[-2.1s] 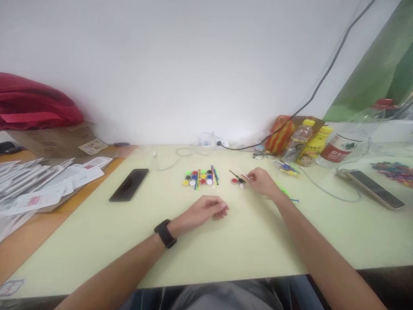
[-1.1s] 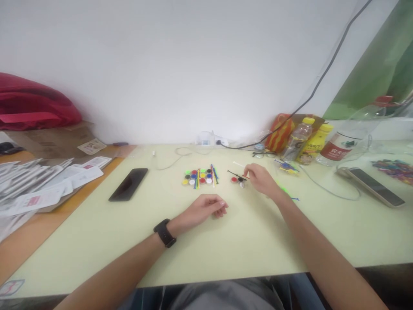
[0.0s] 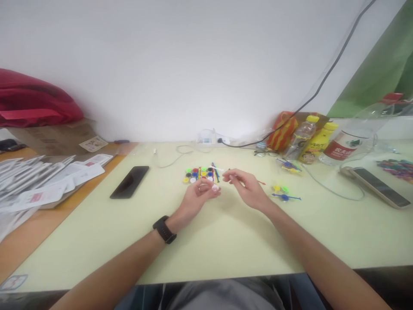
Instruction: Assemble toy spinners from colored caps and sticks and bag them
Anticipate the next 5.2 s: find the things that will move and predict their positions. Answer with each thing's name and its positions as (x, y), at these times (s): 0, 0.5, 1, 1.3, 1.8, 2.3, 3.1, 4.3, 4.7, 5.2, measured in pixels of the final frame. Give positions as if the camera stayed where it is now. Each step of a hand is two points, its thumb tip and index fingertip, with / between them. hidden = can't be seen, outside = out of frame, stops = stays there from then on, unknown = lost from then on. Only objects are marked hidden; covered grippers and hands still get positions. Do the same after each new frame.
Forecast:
white spinner stick: (224, 171) (218, 180) (213, 188) (214, 190) (217, 191) (217, 192) (218, 192) (218, 189) stops
left hand: (218, 189)/(216, 187) (217, 188)/(219, 182) (220, 192)/(221, 186) (219, 192)/(218, 181) (219, 195)/(219, 183) (219, 195)/(221, 186) (219, 194)/(223, 192) (215, 189)/(213, 185) stops
right hand: (230, 176)/(224, 178) (226, 181)/(223, 179) (223, 187)/(219, 186) (225, 191)/(220, 194) (226, 192)/(223, 196) (225, 193)/(223, 196) (226, 194)/(223, 196) (228, 179)/(224, 192) (221, 189)/(225, 186) (228, 180)/(229, 162)

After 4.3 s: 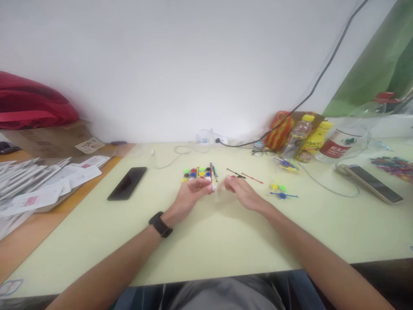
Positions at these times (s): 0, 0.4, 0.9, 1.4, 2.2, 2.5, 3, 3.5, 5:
right hand: (226, 178)/(222, 191) (219, 189)/(223, 185) (225, 180)/(226, 162) (219, 186)/(225, 186) (225, 177)/(232, 160) (224, 178)/(233, 199) (216, 192)/(219, 186) (226, 177)/(235, 202) (216, 190)/(220, 185)

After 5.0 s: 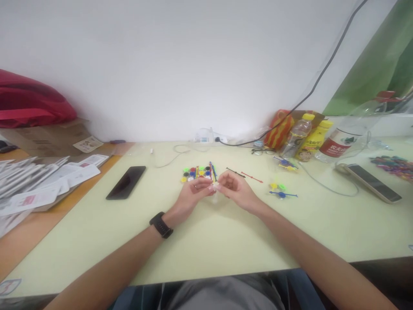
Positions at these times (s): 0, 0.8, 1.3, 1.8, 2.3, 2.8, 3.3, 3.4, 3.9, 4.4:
white spinner stick: (216, 187) (218, 188) (219, 201) (218, 201) (244, 193) (261, 182) stops
white round cap: (214, 186) (217, 190) (221, 203) (222, 201) (250, 194) (261, 184) stops
red spinner stick: (252, 177) (252, 177) (252, 177) (252, 177) (252, 177) (252, 177) (250, 170) (249, 165) (238, 173) (218, 187)
red round cap: (233, 177) (233, 177) (233, 177) (233, 177) (233, 177) (233, 177) (233, 177) (233, 177) (229, 179) (214, 195)
left hand: (213, 189)/(213, 184) (220, 193)/(220, 188) (222, 205)/(225, 204) (221, 204)/(224, 205) (220, 207)/(222, 201) (221, 208)/(222, 204) (221, 207)/(222, 204) (221, 208)/(222, 204) (218, 197)/(218, 191) (221, 202)/(221, 196)
right hand: (216, 189)/(219, 184) (218, 191)/(218, 188) (223, 204)/(223, 205) (223, 205)/(223, 205) (249, 195)/(249, 196) (261, 185)/(259, 183) (254, 172)/(253, 175) (253, 169)/(250, 170) (231, 182)/(230, 182) (227, 199)/(216, 191)

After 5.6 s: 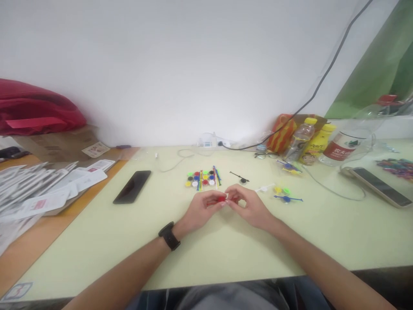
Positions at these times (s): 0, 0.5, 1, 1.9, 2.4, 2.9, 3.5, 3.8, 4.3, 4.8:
left hand: (227, 204)/(229, 199) (226, 204)/(226, 202) (221, 198)/(221, 192) (221, 197)/(221, 193) (222, 198)/(221, 195) (221, 198)/(221, 197) (222, 200)/(222, 195) (222, 197)/(223, 195) (222, 198)/(223, 196) (220, 195)/(220, 192)
right hand: (230, 202)/(226, 198) (230, 201)/(229, 201) (236, 190)/(232, 185) (226, 200)/(229, 198) (235, 193)/(233, 184) (234, 199)/(236, 212) (228, 198)/(229, 198) (233, 197)/(230, 180) (237, 189)/(232, 181) (236, 185)/(239, 203)

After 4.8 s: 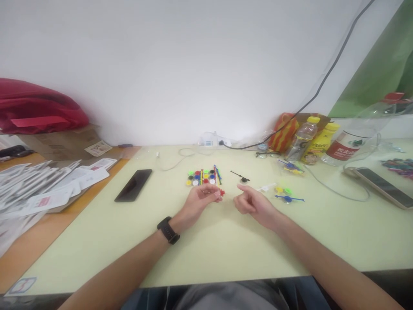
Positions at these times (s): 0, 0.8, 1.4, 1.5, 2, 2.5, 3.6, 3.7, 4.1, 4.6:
left hand: (220, 194)/(221, 191) (223, 197)/(223, 195) (221, 195)/(221, 192) (221, 195)/(221, 192) (221, 195)/(222, 194) (222, 197)/(223, 196) (223, 197)/(224, 195) (223, 197)/(223, 194) (228, 204)/(229, 194) (227, 201)/(228, 193)
right hand: (237, 184)/(239, 202) (227, 197)/(229, 193) (232, 189)/(230, 187) (234, 187)/(232, 179) (231, 192)/(235, 196) (229, 194)/(231, 193) (226, 198)/(227, 196) (226, 198)/(227, 196) (228, 200)/(228, 196) (227, 200)/(224, 194)

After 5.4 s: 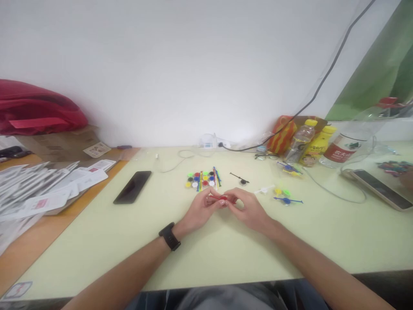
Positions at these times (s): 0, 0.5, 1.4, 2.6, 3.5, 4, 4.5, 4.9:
red spinner stick: (223, 197) (236, 181) (263, 179) stops
red round cap: (224, 198) (236, 182) (265, 180) stops
black spinner stick: (239, 177) (239, 177) (239, 177) (231, 201) (236, 190) (237, 191) (235, 178) (228, 199)
black round cap: (243, 182) (243, 182) (243, 182) (232, 207) (226, 213) (221, 204) (218, 196) (221, 197)
left hand: (226, 202)/(221, 201) (226, 202)/(225, 195) (229, 209)/(228, 207) (230, 220)/(235, 207) (227, 216)/(229, 217) (224, 213)/(231, 220) (222, 202)/(221, 195) (225, 204)/(222, 196)
right hand: (228, 203)/(223, 200) (238, 187)/(236, 185) (263, 180)/(265, 182) (239, 203)/(234, 209) (239, 193)/(233, 193) (237, 191)/(235, 195) (244, 182)/(239, 173) (229, 201)/(230, 200)

